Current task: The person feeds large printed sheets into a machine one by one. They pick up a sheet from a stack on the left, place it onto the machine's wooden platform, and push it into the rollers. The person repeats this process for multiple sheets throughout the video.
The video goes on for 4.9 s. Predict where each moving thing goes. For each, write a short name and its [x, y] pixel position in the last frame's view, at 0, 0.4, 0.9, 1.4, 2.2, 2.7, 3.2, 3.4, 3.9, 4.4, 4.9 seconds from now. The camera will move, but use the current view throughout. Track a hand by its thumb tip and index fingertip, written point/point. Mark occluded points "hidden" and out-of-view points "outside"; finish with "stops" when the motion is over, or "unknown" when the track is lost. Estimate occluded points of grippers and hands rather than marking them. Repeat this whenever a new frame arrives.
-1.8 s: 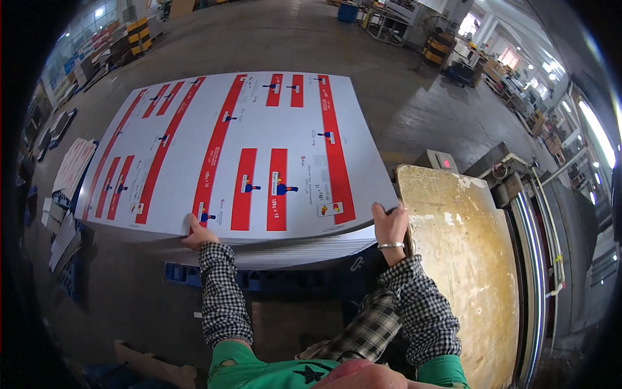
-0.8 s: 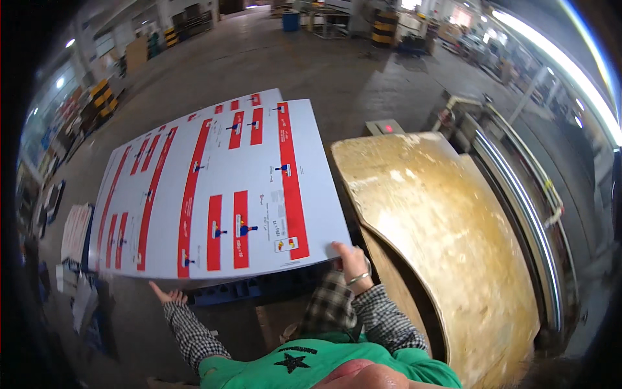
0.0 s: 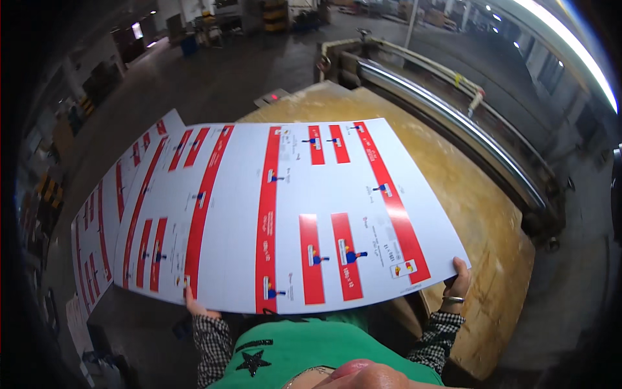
batch of red and white printed sheets: [253, 209] [170, 217] [226, 189] [228, 168] [264, 175] [158, 144] [155, 133] [211, 154] [252, 171] [271, 188] [230, 182]
left hand: [188, 286]/[195, 277] [197, 246]/[207, 243] [223, 228]/[234, 230] [188, 171]/[187, 180] [187, 173]/[185, 181] [185, 152]/[182, 152] [170, 138]/[171, 143] [176, 148]/[177, 155] [182, 171]/[180, 181] [221, 240]/[232, 249] [223, 236]/[232, 237]
right hand: [457, 262]/[453, 258] [430, 359]/[429, 351] [387, 388]/[391, 380] unknown

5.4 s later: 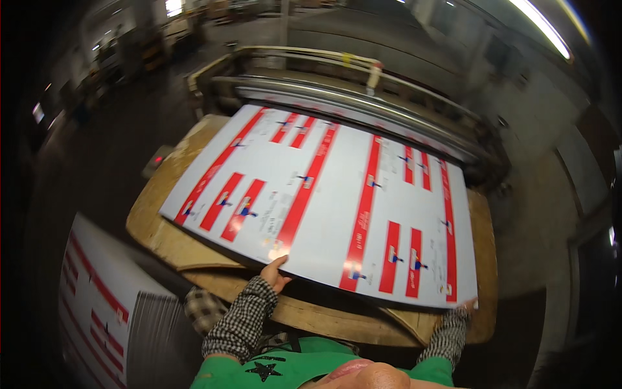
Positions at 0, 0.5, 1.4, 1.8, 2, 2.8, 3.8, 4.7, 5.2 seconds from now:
batch of red and white printed sheets: [335, 194] [357, 187] [310, 200] [250, 272] stops
red and white printed sheet: hidden hidden [322, 191] [314, 183] [312, 185] [337, 127] hidden hidden hidden
red and white printed sheet: hidden hidden hidden hidden hidden [324, 185] [337, 133] hidden hidden
red and white printed sheet: hidden hidden hidden hidden hidden hidden [321, 206] [335, 158] [330, 134]
left hand: [284, 256]/[287, 254] [281, 257]/[285, 256] [285, 258]/[288, 256] [285, 266]/[285, 264] [283, 267]/[285, 270] [288, 264]/[291, 263] [286, 269]/[288, 266] [285, 260]/[289, 263] [283, 269]/[285, 269]
right hand: [474, 290]/[465, 306] [474, 294]/[464, 305] [314, 275]/[317, 251] [318, 256]/[319, 253] [314, 272]/[317, 267] [312, 254]/[311, 251] [306, 282]/[303, 249] [308, 258]/[315, 234] [314, 246]/[313, 242]

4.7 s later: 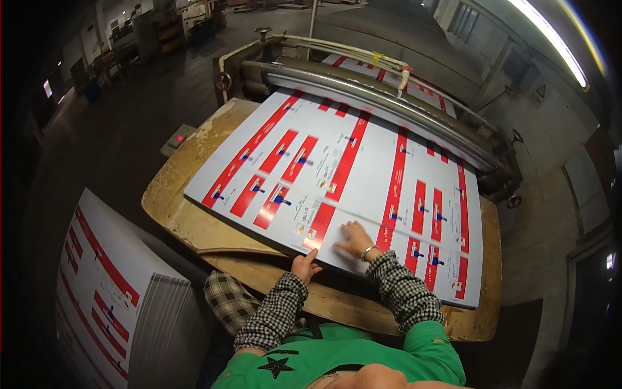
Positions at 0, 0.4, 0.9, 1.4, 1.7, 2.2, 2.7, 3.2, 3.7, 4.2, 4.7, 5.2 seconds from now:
red and white printed sheet: [374, 156] [378, 133] hidden hidden hidden hidden hidden hidden hidden hidden hidden hidden
red and white printed sheet: hidden [366, 182] [371, 175] [405, 138] hidden hidden hidden hidden hidden hidden hidden hidden
red and white printed sheet: hidden hidden hidden [366, 183] [366, 183] [366, 183] [365, 189] [365, 182] [379, 145] hidden hidden hidden
red and white printed sheet: hidden hidden hidden hidden hidden hidden hidden hidden [363, 199] [368, 181] [378, 146] hidden
red and white printed sheet: hidden hidden hidden hidden hidden hidden hidden hidden hidden hidden [360, 210] [373, 177]
left hand: [316, 249]/[318, 252] [311, 258]/[313, 258] [313, 249]/[315, 253] [316, 248]/[317, 252] [315, 248]/[317, 252] [317, 249]/[318, 252] [311, 261]/[313, 259] [312, 249]/[314, 255] [318, 257]/[318, 255] [310, 257]/[313, 260] [315, 251]/[317, 250] [314, 248]/[318, 249]
right hand: [338, 249]/[345, 226] [352, 238]/[350, 235] [344, 249]/[345, 242] [437, 320]/[319, 386] [462, 313]/[329, 379] [318, 318]/[320, 317] [342, 263]/[343, 250] [343, 263]/[343, 260] [336, 264]/[338, 238] [345, 263]/[344, 253] [331, 267]/[336, 238] [349, 253]/[347, 242]

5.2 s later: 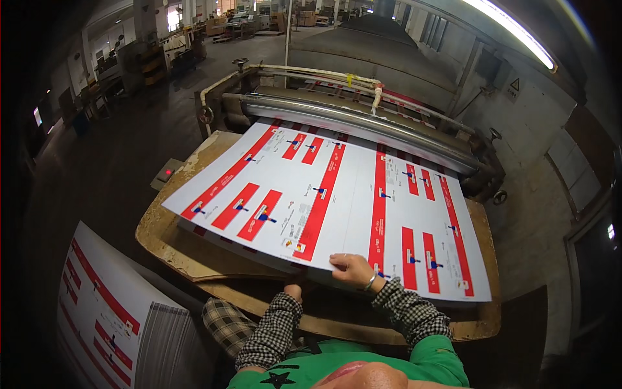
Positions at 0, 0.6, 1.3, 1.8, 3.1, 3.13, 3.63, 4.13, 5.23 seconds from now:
red and white printed sheet: [352, 196] [353, 168] hidden hidden hidden hidden hidden hidden hidden
red and white printed sheet: hidden hidden [349, 200] [357, 172] hidden hidden hidden hidden hidden
red and white printed sheet: hidden hidden hidden hidden [345, 209] [344, 206] [345, 200] [350, 169] hidden
red and white printed sheet: hidden hidden hidden hidden hidden hidden hidden [340, 230] [352, 169]
right hand: [335, 271]/[333, 261] [320, 264]/[326, 247] [335, 275]/[333, 268] [324, 271]/[326, 253] [328, 281]/[325, 263] [330, 278]/[326, 263] [332, 277]/[329, 268] [324, 282]/[323, 251] [327, 259]/[333, 245]

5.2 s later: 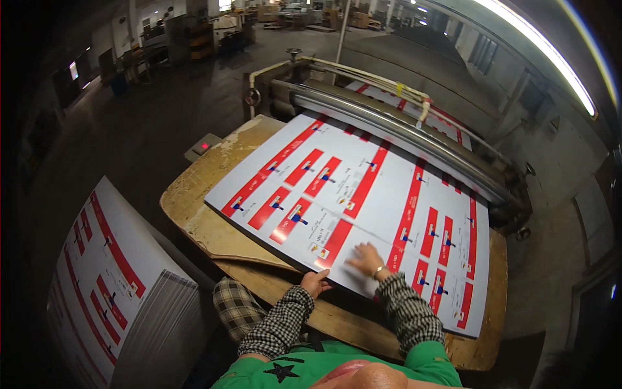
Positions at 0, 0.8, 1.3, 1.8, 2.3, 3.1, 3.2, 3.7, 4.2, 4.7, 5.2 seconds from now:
red and white printed sheet: hidden [381, 211] [391, 180] hidden hidden hidden hidden hidden hidden hidden hidden
red and white printed sheet: hidden hidden [373, 231] [378, 202] [386, 194] hidden hidden hidden hidden hidden hidden
red and white printed sheet: hidden hidden hidden hidden hidden [387, 208] [382, 210] [392, 182] hidden hidden hidden
red and white printed sheet: hidden hidden hidden hidden hidden hidden hidden [371, 237] [386, 216] [394, 189] [399, 159]
left hand: [327, 270]/[329, 271] [323, 273]/[327, 278] [325, 272]/[328, 276] [316, 277]/[319, 283] [327, 269]/[331, 272] [320, 278]/[324, 280] [322, 274]/[326, 276] stops
right hand: [350, 263]/[358, 250] [355, 283]/[353, 274] [341, 291]/[347, 260] [366, 268]/[363, 260] [358, 263]/[361, 255] [358, 277]/[357, 270] [354, 280]/[353, 274] [339, 281]/[347, 265] [352, 278]/[352, 274] [350, 259]/[357, 247] [354, 264]/[355, 262]

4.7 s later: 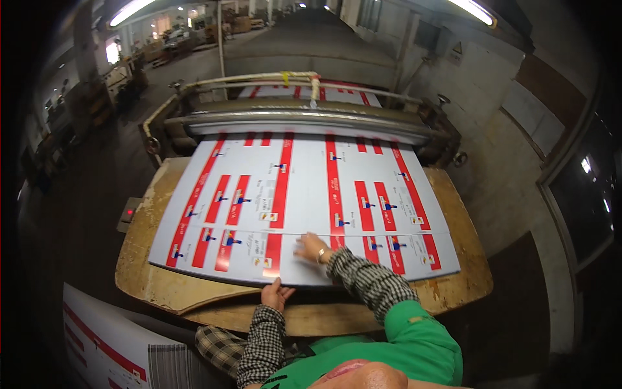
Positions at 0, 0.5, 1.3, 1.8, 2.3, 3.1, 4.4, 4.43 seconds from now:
red and white printed sheet: [308, 175] [296, 146] hidden hidden hidden hidden hidden hidden
red and white printed sheet: hidden [299, 200] [301, 169] hidden hidden hidden hidden hidden
red and white printed sheet: hidden hidden [306, 233] [304, 198] [303, 173] hidden hidden hidden
right hand: [296, 258]/[298, 244] [299, 263]/[300, 260] [300, 286]/[294, 259] [302, 268]/[300, 265] [298, 252]/[301, 245] [309, 281]/[305, 275] [302, 269]/[302, 263] [300, 260]/[303, 254]

